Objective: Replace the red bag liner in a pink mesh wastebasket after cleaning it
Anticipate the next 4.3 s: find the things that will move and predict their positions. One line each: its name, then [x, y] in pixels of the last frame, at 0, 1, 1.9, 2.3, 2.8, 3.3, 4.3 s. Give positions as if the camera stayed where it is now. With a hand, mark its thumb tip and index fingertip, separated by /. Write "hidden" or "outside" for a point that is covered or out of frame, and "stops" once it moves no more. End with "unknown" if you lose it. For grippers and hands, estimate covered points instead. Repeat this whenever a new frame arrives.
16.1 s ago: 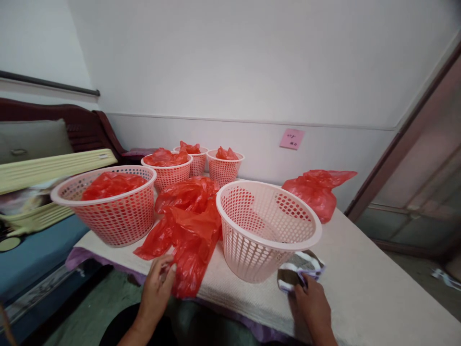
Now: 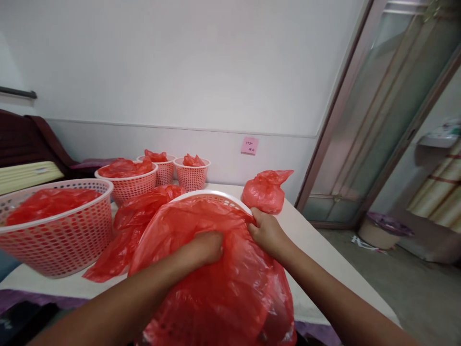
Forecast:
pink mesh wastebasket: [210, 264] [210, 271] [203, 265] [196, 254] [194, 258] stops
red plastic bag liner: [216, 274] [210, 278] [209, 250] [195, 222] [201, 230] [195, 228] [198, 230]
left hand: [225, 246]/[224, 246] [208, 203]/[206, 197] [167, 220]/[166, 224] [165, 213]/[164, 221] [147, 222]/[152, 217] [172, 260]/[180, 248] [151, 267]/[159, 263]
right hand: [251, 224]/[252, 224] [246, 222]/[249, 223] [234, 198]/[236, 192] [231, 221]/[226, 214] [228, 267]/[215, 258] [220, 262]/[208, 256] [223, 282]/[212, 284]

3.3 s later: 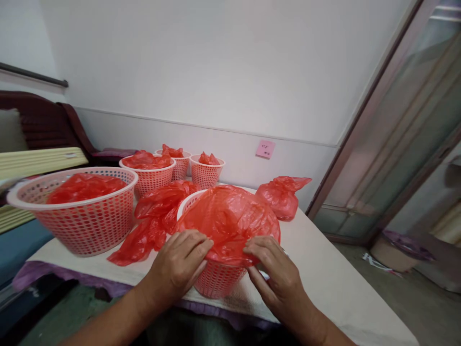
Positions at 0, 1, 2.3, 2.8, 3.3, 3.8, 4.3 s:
pink mesh wastebasket: [222, 255] [221, 256] [223, 246] [233, 260] [241, 265] [224, 270] [220, 269]
red plastic bag liner: [228, 226] [228, 228] [232, 245] [246, 258] [251, 268] [229, 271] [226, 271]
left hand: [204, 254]/[212, 244] [181, 258]/[191, 256] [202, 268]/[204, 265] [217, 290]/[222, 284] unknown
right hand: [253, 262]/[244, 254] [255, 281]/[244, 282] [276, 248]/[274, 253] [268, 216]/[271, 200] [264, 210]/[263, 211] [256, 212]/[250, 209] [253, 214]/[247, 209]

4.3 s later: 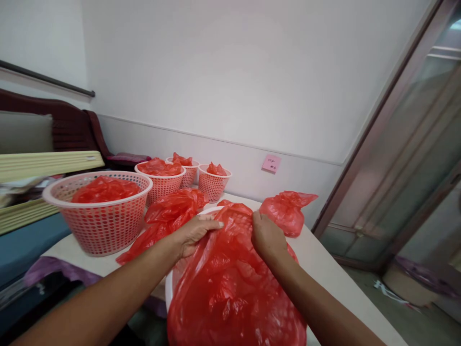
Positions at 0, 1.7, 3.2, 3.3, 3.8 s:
left hand: [228, 225]/[227, 227] [205, 211]/[205, 216] [202, 235]/[200, 240] [202, 233]/[199, 236] [204, 237]/[205, 236]
right hand: [262, 227]/[256, 221] [252, 222]/[247, 217] stops

